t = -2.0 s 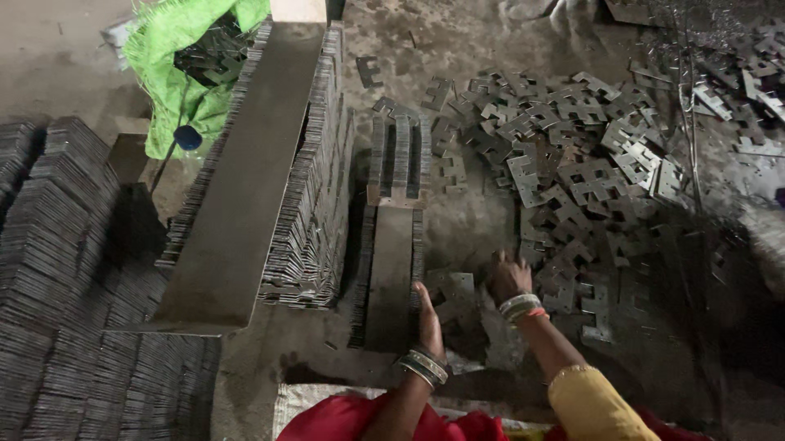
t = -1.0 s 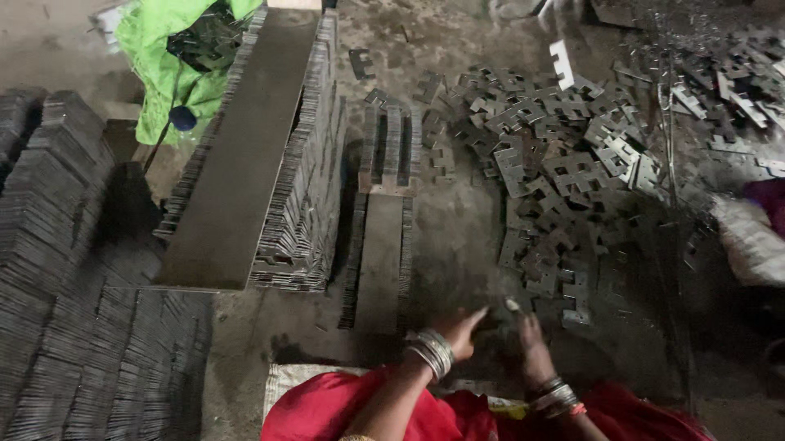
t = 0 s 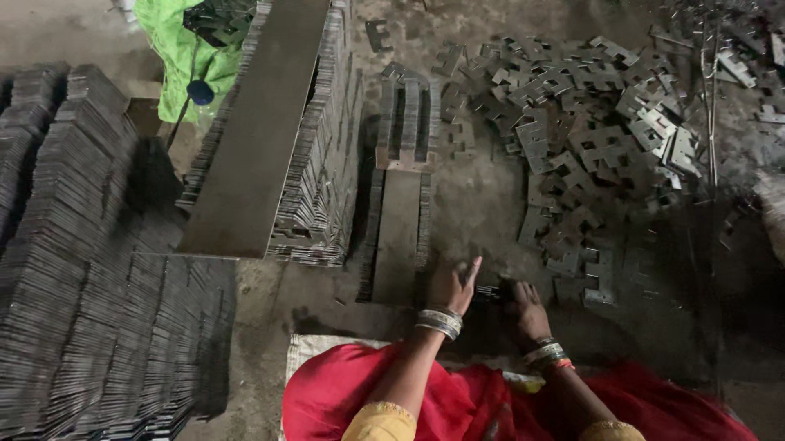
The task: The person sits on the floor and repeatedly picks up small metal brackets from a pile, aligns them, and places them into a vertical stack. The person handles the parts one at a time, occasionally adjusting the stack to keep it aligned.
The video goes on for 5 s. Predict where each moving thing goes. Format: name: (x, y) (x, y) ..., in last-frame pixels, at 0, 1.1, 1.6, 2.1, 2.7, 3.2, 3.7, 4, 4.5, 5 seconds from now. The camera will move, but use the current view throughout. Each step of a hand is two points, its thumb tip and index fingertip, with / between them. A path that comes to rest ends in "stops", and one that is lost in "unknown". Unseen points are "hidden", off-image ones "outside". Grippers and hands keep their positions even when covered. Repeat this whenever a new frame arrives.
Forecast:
first bunch of E-shaped metal brackets: (491, 294) (485, 288) (479, 285) (482, 287) (393, 164) (401, 167) stops
long bent wire fork: hidden hidden hidden hidden hidden hidden hidden hidden (726, 288) (656, 203)
left hand: (478, 262)/(471, 278) (472, 259)/(471, 250) (451, 254)/(461, 247) (454, 239)/(448, 234) (406, 231)/(399, 229) (402, 251)/(405, 241) (404, 242)/(402, 237) (405, 234)/(403, 233) (409, 231)/(411, 233) (407, 237)/(410, 237)
right hand: (499, 311)/(503, 290) (497, 297)/(498, 271) (484, 302)/(514, 260) (482, 293)/(488, 273) (411, 180)/(430, 138) (499, 212)/(526, 178) (640, 270)/(673, 263) (673, 299)/(706, 299) (701, 303)/(725, 311) (633, 201)/(641, 194)

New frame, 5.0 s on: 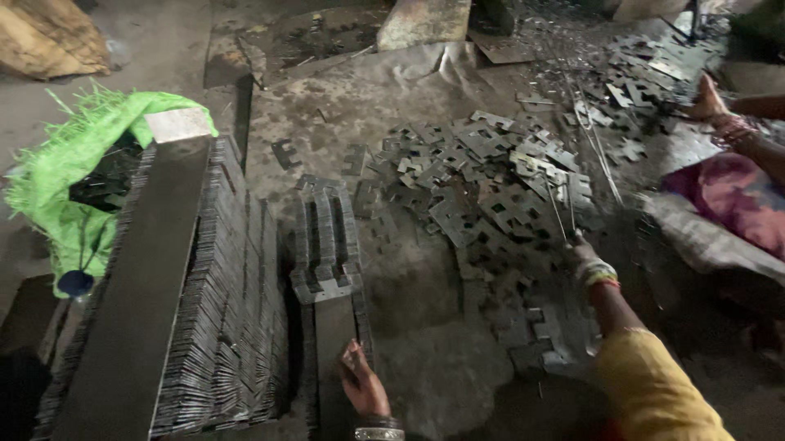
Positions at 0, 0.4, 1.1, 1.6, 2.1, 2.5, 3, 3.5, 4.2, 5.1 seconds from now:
long bent wire fork: (577, 255) (530, 283) (543, 370) (554, 367) stops
second bunch of E-shaped metal brackets: hidden hidden hidden hidden (447, 373) (431, 385) stops
left hand: (352, 347)/(357, 342) (359, 339)/(367, 333) (400, 339)/(406, 339) (416, 342)/(418, 347) (419, 345)/(437, 344) (405, 343)/(410, 340) (416, 351)/(425, 353) (419, 353)/(423, 346) (424, 350)/(438, 350) (418, 350)/(435, 350)
right hand: (561, 243)/(566, 233) (523, 279)/(538, 265) (558, 357)/(576, 329) (473, 313)/(468, 302) (456, 321)/(440, 311) (494, 321)/(479, 316) (491, 295)/(484, 282) (518, 313)/(503, 286) (498, 319)/(484, 285) (456, 282)/(456, 264)

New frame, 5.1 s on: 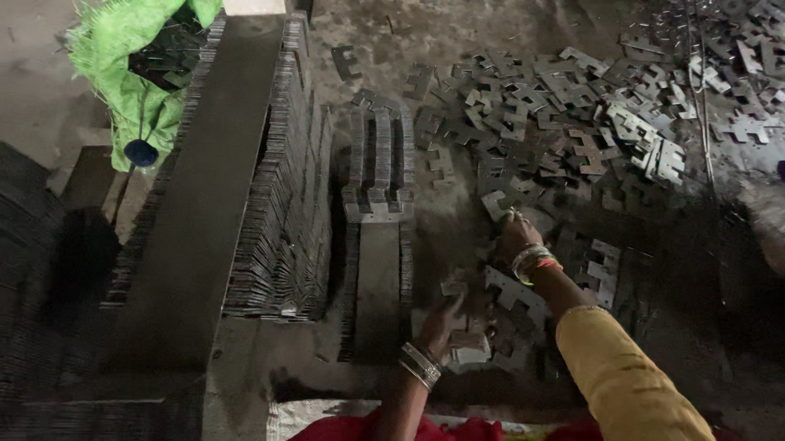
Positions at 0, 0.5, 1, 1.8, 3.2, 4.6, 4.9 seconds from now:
second bunch of E-shaped metal brackets: (467, 331) (458, 309) (460, 316) (456, 316) (448, 313) (465, 320) (467, 325)
left hand: (459, 293)/(474, 296) (432, 286)/(448, 285) (436, 283)/(450, 281) (431, 287)/(449, 286) (415, 277)/(419, 275) (451, 289)/(473, 288) (462, 299)/(471, 291)
right hand: (506, 235)/(509, 216) (515, 270)/(515, 255) (520, 249)/(524, 237) (534, 283)/(528, 257) (491, 323)/(490, 292) (558, 314)/(574, 300) (567, 328)/(575, 315)

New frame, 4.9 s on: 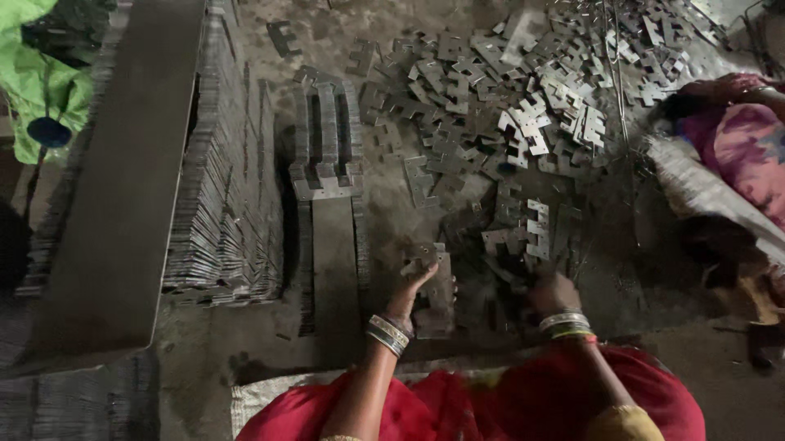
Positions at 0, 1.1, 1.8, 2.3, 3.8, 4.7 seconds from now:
second bunch of E-shaped metal brackets: (432, 290) (432, 292) (434, 287) (423, 275) (418, 271) (415, 284)
left hand: (426, 266)/(433, 258) (423, 268)/(432, 264) (422, 268)/(431, 264) (401, 253)/(407, 251) (395, 257)/(399, 250) (406, 269)/(411, 258)
right hand: (524, 285)/(530, 272) (519, 276)/(533, 265) (550, 249)/(566, 256) (501, 290)/(493, 269) (497, 269)/(492, 256) (489, 199)/(484, 201)

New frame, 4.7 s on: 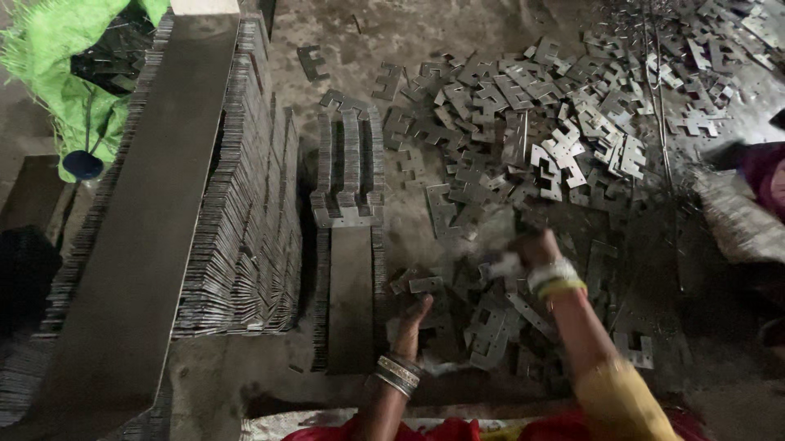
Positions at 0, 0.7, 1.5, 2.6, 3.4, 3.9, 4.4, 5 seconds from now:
right hand: (513, 233)/(508, 234) (536, 219)/(550, 223) (551, 287)/(555, 254) (541, 271)/(523, 258) (526, 271)/(502, 248) (564, 283)/(572, 271) (556, 284)/(564, 262) (565, 270)/(557, 243)

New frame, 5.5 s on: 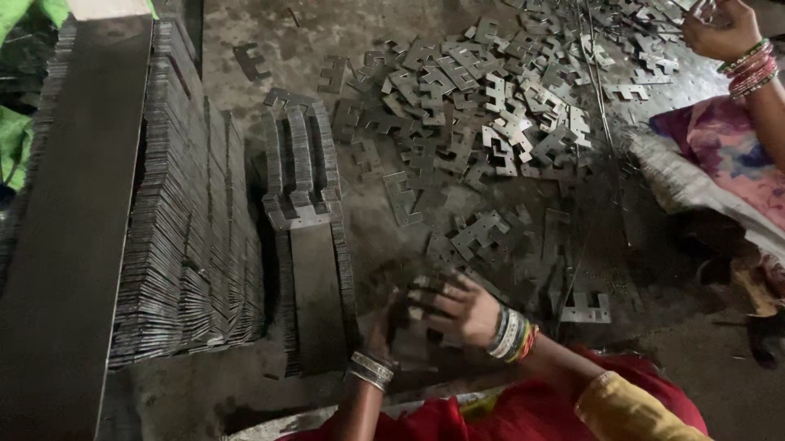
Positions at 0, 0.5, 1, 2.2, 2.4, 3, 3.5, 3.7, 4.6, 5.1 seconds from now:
second bunch of E-shaped metal brackets: (415, 328) (412, 327) (415, 324) (408, 300) (389, 305) (381, 332) (352, 343) (341, 337) (343, 326) (340, 332)
left hand: (394, 309)/(405, 292) (389, 307)/(404, 294) (393, 300)/(405, 290) (395, 295)/(400, 276) (377, 312)/(391, 293) (367, 360)/(362, 308) (374, 306)/(338, 287) (346, 291)/(327, 289) (257, 297)/(293, 272) (265, 298)/(283, 278)
right hand: (440, 315)/(421, 304) (514, 251)/(495, 224) (515, 279)/(513, 268) (439, 311)/(436, 289) (434, 312)/(425, 290) (358, 366)/(404, 299) (376, 347)/(390, 275) (361, 355)/(373, 284) (356, 355)/(376, 292) (351, 373)/(378, 304)

